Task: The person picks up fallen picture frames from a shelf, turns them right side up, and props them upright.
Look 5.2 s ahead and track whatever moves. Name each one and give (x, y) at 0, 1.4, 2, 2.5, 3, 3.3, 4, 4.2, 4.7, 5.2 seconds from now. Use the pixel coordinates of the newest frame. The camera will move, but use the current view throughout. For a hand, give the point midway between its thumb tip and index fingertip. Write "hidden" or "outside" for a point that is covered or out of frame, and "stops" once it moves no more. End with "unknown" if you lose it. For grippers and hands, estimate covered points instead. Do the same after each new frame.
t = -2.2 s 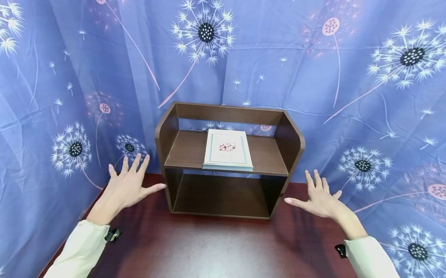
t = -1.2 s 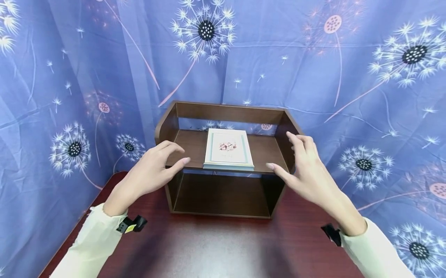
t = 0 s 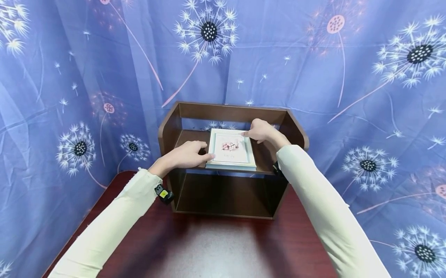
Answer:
white and light blue picture frame: (231, 148) (231, 136) (231, 125) (231, 125) (231, 128) (231, 127) (230, 127) (230, 128) (224, 128) (222, 128)
left hand: (212, 157) (214, 143) (211, 132) (210, 134) (210, 138) (210, 138) (211, 132) (211, 129) (214, 124) (218, 123)
right hand: (250, 135) (255, 120) (257, 106) (258, 105) (258, 112) (257, 113) (254, 117) (250, 120) (233, 125) (224, 124)

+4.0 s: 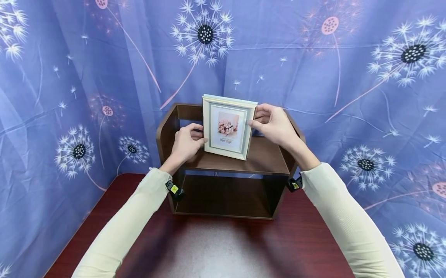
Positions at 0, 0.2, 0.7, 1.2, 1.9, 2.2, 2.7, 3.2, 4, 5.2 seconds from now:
white and light blue picture frame: (227, 128) (226, 128) (221, 129) (219, 129) (220, 129) (220, 129) (221, 129) (221, 129) (226, 130) (241, 134)
left hand: (209, 134) (209, 130) (212, 126) (215, 124) (214, 114) (214, 95) (226, 107) (226, 108) (237, 108) (267, 117)
right hand: (251, 117) (247, 120) (230, 126) (221, 125) (221, 125) (221, 125) (223, 127) (229, 131) (236, 133) (258, 144)

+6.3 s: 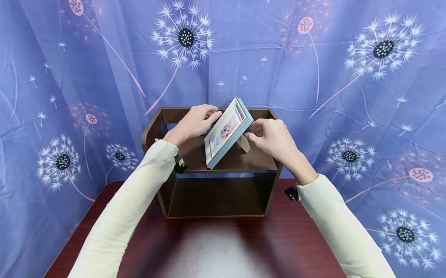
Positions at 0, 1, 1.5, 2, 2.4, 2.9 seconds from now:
white and light blue picture frame: (226, 133) (226, 133) (224, 132) (220, 132) (216, 131) (213, 130)
left hand: (222, 111) (217, 126) (206, 130) (200, 136) (196, 138) (194, 141)
right hand: (251, 132) (248, 127) (251, 119) (248, 112) (241, 109) (237, 107)

